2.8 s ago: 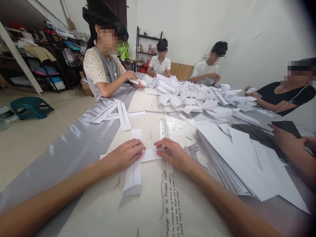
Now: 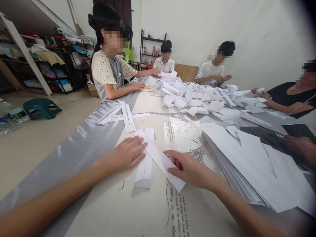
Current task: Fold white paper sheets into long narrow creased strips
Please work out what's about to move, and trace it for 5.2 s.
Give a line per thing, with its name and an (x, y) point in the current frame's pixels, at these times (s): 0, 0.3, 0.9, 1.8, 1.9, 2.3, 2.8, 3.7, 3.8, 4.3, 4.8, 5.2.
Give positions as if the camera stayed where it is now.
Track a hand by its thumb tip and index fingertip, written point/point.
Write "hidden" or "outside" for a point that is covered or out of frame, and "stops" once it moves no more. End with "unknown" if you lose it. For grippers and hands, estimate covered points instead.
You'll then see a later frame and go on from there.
white paper strip with narrow folds: (155, 153) (155, 153) (153, 154) (151, 154) (151, 154) (150, 153) (150, 155) (150, 156) (150, 155) (149, 155) stops
left hand: (144, 154)/(148, 145) (144, 154)/(147, 145) (144, 154)/(146, 144) (142, 151)/(146, 145) (142, 151)/(145, 145) (143, 150)/(145, 146) (143, 151)/(145, 153) (138, 154)/(147, 157) (138, 154)/(147, 157) (143, 159)/(146, 157) (146, 157)/(145, 158) (143, 151)/(143, 156)
right hand: (172, 168)/(163, 156) (175, 172)/(165, 159) (166, 181)/(155, 157) (169, 176)/(154, 160) (170, 177)/(154, 161) (173, 178)/(153, 162) (177, 175)/(153, 164) (164, 165)/(154, 167) (166, 165)/(154, 166) (166, 167)/(152, 161) (160, 167)/(153, 165) (154, 171)/(151, 163)

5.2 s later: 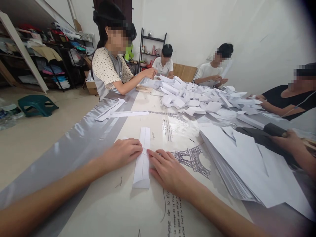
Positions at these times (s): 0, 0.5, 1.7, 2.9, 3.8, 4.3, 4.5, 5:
left hand: (141, 149)/(141, 155) (141, 144)/(140, 147) (141, 143)/(138, 145) (129, 140)/(126, 141) (129, 137)/(124, 139) (127, 133)/(124, 137) (124, 128)/(127, 130) (144, 159)/(153, 143)
right hand: (152, 169)/(148, 161) (152, 168)/(149, 160) (153, 168)/(146, 157) (154, 168)/(146, 158) (155, 167)/(146, 158) (155, 167)/(146, 157) (155, 168)/(146, 157) (155, 163)/(148, 152)

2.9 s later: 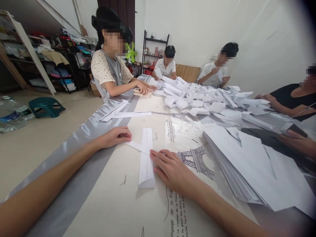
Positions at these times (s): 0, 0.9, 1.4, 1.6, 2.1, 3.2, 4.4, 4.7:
left hand: (132, 140)/(129, 141) (132, 137)/(128, 139) (131, 133)/(128, 137) (128, 128)/(130, 130) (147, 159)/(155, 143) (151, 160)/(156, 145) (146, 157)/(148, 160) (145, 155)/(151, 156)
right hand: (157, 167)/(149, 158) (157, 167)/(149, 157) (157, 167)/(149, 157) (157, 167)/(149, 157) (158, 163)/(151, 152) (166, 159)/(158, 152) (167, 158)/(158, 155) (167, 158)/(156, 155)

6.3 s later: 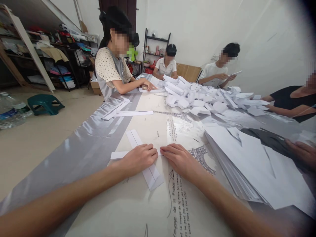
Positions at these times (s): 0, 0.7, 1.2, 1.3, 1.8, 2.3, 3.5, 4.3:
left hand: (150, 155)/(153, 157) (151, 154)/(151, 158) (153, 156)/(160, 156) (152, 156)/(159, 156) (151, 156)/(155, 158) (158, 159)/(155, 159) (157, 158)/(157, 158) (157, 157)/(155, 156)

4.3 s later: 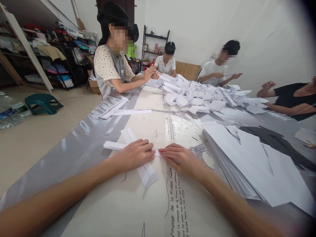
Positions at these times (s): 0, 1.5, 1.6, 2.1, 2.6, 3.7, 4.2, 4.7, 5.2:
right hand: (166, 157)/(157, 155) (165, 158)/(159, 158) (166, 158)/(159, 158) (166, 158)/(158, 158) (166, 158)/(159, 158) (167, 158)/(159, 158) (167, 158)/(160, 160) (170, 158)/(164, 158) (170, 158)/(166, 159)

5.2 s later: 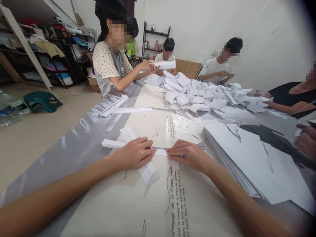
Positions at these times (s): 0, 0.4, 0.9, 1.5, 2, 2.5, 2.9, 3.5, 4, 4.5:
white paper strip with narrow folds: (148, 150) (148, 150) (148, 151) (150, 150) (149, 148) (148, 147) (148, 147) (152, 149) (167, 145) (165, 157)
white paper strip with center seam: (139, 155) (139, 155) (139, 155) (139, 155) (139, 155) (139, 155) (139, 155) (139, 155) (141, 149) (143, 146)
left hand: (153, 153)/(153, 155) (153, 154)/(153, 155) (154, 154)/(155, 154) (151, 151)/(152, 151) (151, 150)/(148, 148) (148, 149)/(150, 150) (149, 150)/(151, 155) (145, 146)/(146, 150) (152, 155)/(157, 143) (152, 151)/(152, 138)
right hand: (170, 157)/(166, 157) (170, 157)/(167, 160) (170, 153)/(177, 163) (169, 155)/(172, 156) (170, 152)/(170, 155) (165, 157)/(158, 153) (163, 158)/(157, 156) (170, 154)/(166, 155) (176, 151)/(171, 137) (164, 159)/(161, 148)

